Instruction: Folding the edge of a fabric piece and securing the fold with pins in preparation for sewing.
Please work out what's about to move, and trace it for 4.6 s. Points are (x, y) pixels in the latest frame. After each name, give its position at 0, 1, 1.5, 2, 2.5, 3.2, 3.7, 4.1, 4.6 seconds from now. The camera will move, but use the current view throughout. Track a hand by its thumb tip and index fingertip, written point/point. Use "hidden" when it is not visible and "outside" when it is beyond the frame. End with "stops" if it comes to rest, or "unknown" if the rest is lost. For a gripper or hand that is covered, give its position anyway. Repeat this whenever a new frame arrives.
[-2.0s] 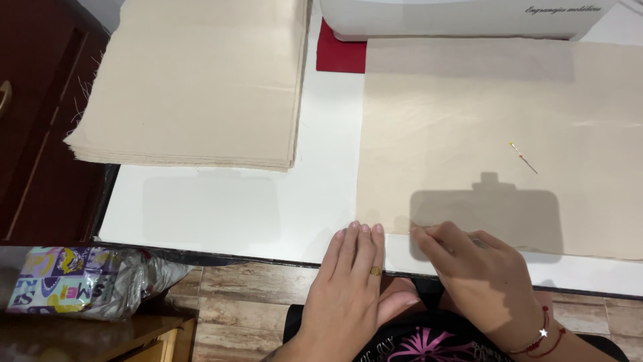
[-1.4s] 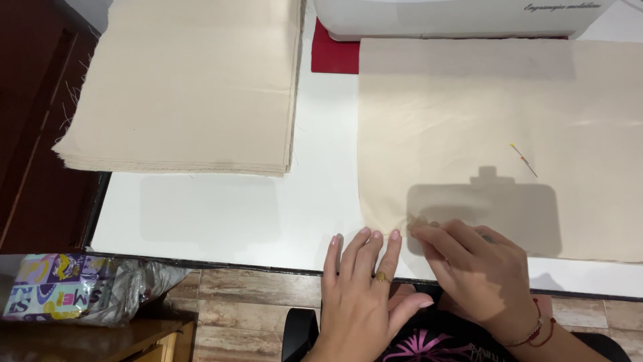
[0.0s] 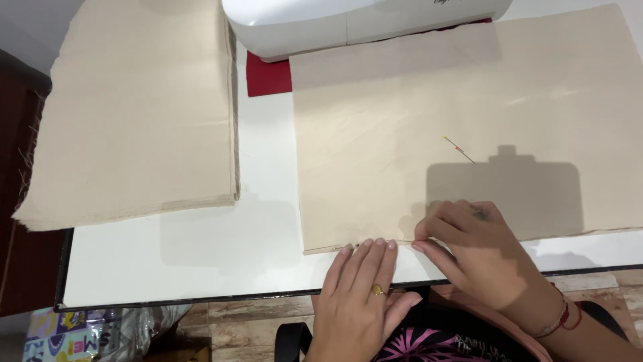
beige fabric piece: (467, 136) (464, 135) (463, 136) (459, 136) (460, 138) (457, 139) (455, 140) (455, 142) (446, 146)
left hand: (422, 292)/(394, 245) (443, 306)/(408, 241) (468, 320)/(413, 241) (484, 316)/(434, 239) (488, 310)/(457, 238) (487, 300)/(469, 235) (508, 304)/(489, 233) (522, 302)/(492, 236) (530, 307)/(508, 233)
right hand: (420, 242)/(425, 243) (430, 238)/(446, 243) (451, 237)/(461, 243) (473, 238)/(478, 240) (481, 240)/(494, 238) (507, 243)/(511, 241) (504, 235)/(518, 238) (516, 235)/(528, 238) (491, 172)/(485, 178)

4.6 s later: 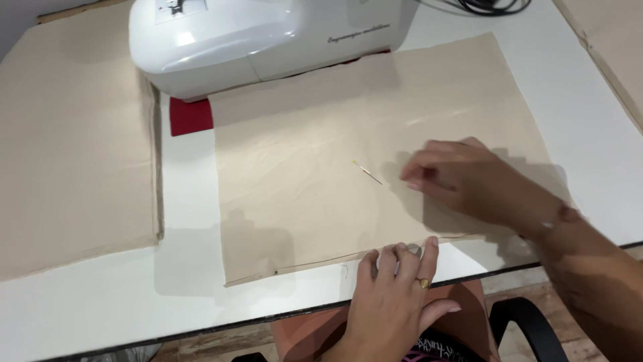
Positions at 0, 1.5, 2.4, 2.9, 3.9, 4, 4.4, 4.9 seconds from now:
orange-headed pin: (373, 177) hidden (424, 240) (418, 240) (417, 244) stops
left hand: (459, 306)/(432, 238) (458, 289)/(432, 235) (451, 312)/(417, 258) (449, 318)/(409, 266) (447, 319)/(411, 276) (448, 321)/(412, 275) (445, 319)/(410, 275) (444, 314)/(406, 297)
right hand: (412, 183)/(411, 188) (453, 191)/(455, 186) (449, 243)/(438, 236) (449, 245)/(429, 236) (463, 245)/(427, 241) (454, 245)/(426, 240) (436, 246)/(424, 236) (438, 230)/(421, 233)

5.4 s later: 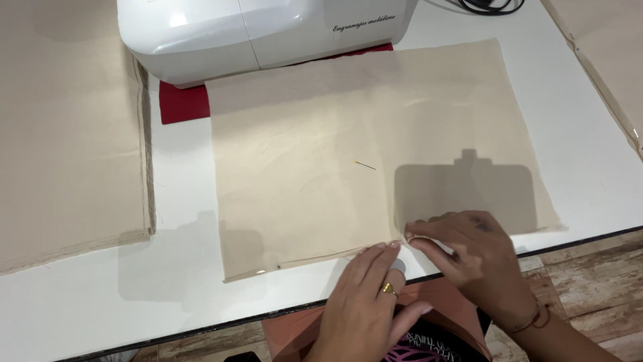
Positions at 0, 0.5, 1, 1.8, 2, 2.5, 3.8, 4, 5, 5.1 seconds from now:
beige fabric piece: (372, 154) (370, 154) (345, 161) (342, 158) (340, 157) (341, 156) (335, 161) (335, 163) (328, 164) (329, 163)
orange-headed pin: (402, 241) (372, 253) stops
left hand: (435, 303)/(402, 275) (403, 294)/(374, 250) (270, 269)/(243, 228) (441, 288)/(416, 244) (445, 283)/(421, 240) (467, 294)/(434, 239) (504, 293)/(471, 230) (507, 291)/(479, 225) (524, 283)/(498, 221) (529, 283)/(500, 221)
right hand: (414, 239)/(411, 232) (429, 254)/(408, 233) (411, 252)/(411, 239) (431, 239)/(441, 237) (436, 241)/(447, 235) (451, 233)/(462, 229) (491, 228)/(499, 221) (492, 229)/(507, 223) (516, 223)/(527, 221) (518, 222)/(528, 221)

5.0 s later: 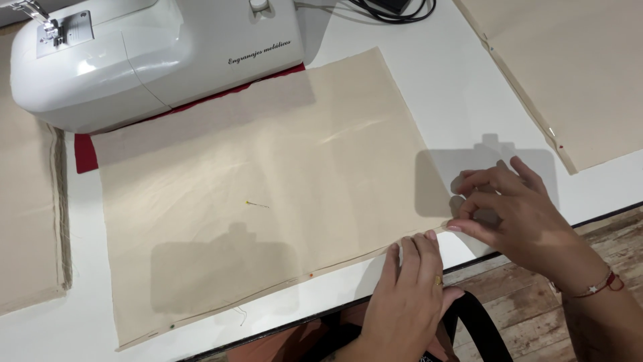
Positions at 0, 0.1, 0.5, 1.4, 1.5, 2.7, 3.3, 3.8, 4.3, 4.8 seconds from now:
beige fabric piece: (263, 187) (264, 186) (264, 191) (287, 168) (277, 168) (261, 190) (257, 191) (256, 192) (256, 195) (258, 197)
yellow-headed pin: (257, 204) (257, 204) (257, 204) (259, 218) (262, 211) (457, 216) (441, 231) (436, 236) (426, 239) (422, 240)
left hand: (464, 291)/(429, 232) (468, 292)/(431, 231) (473, 286)/(449, 223) (489, 273)/(464, 258) (486, 272)/(461, 244) (470, 278)/(447, 239) (461, 297)/(429, 237) (456, 301)/(430, 246) (452, 304)/(419, 278) (449, 307)/(419, 283)
right hand: (457, 228)/(469, 225) (458, 227)/(469, 224) (468, 204)/(473, 197) (255, 206)/(268, 212) (265, 207)/(267, 213) (471, 215)/(459, 209) (471, 231)/(443, 221) (468, 239)/(441, 227) (452, 232)/(436, 235) (436, 242)/(429, 235)

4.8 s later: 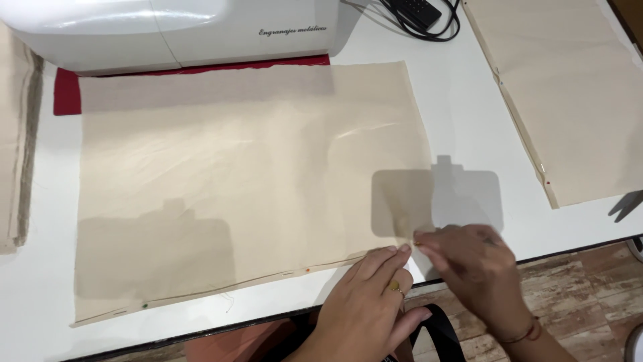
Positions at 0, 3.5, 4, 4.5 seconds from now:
beige fabric piece: (12, 136) outside outside outside
left hand: (431, 312)/(404, 286) (19, 207)/(10, 218) outside (81, 182)/(68, 219)

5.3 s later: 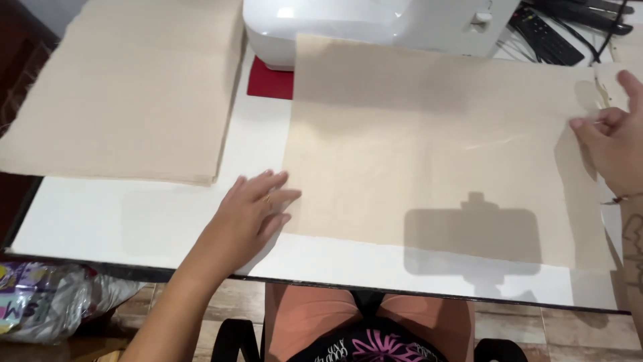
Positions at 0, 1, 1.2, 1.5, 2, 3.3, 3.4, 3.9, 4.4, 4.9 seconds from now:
beige fabric piece: (442, 151) (412, 137) (405, 137) (401, 136) (396, 137) (393, 140) (394, 141) (405, 141) (409, 143) (415, 145)
left hand: (284, 215)/(297, 193) (305, 240)/(303, 217) (288, 221)/(298, 216) (297, 221)/(292, 226) (297, 221)/(281, 233) (317, 264)/(292, 227) (321, 269)/(295, 227) (336, 297)/(309, 224) (351, 291)/(329, 226) (361, 294)/(337, 227)
right hand: (577, 118)/(618, 76) (339, 223)/(329, 216) (352, 228)/(343, 219) (325, 229)/(327, 225) (317, 227)/(333, 233) (318, 230)/(332, 232) (327, 235)/(339, 235) (346, 240)/(354, 233) (349, 236)/(366, 236) (358, 236)/(374, 237)

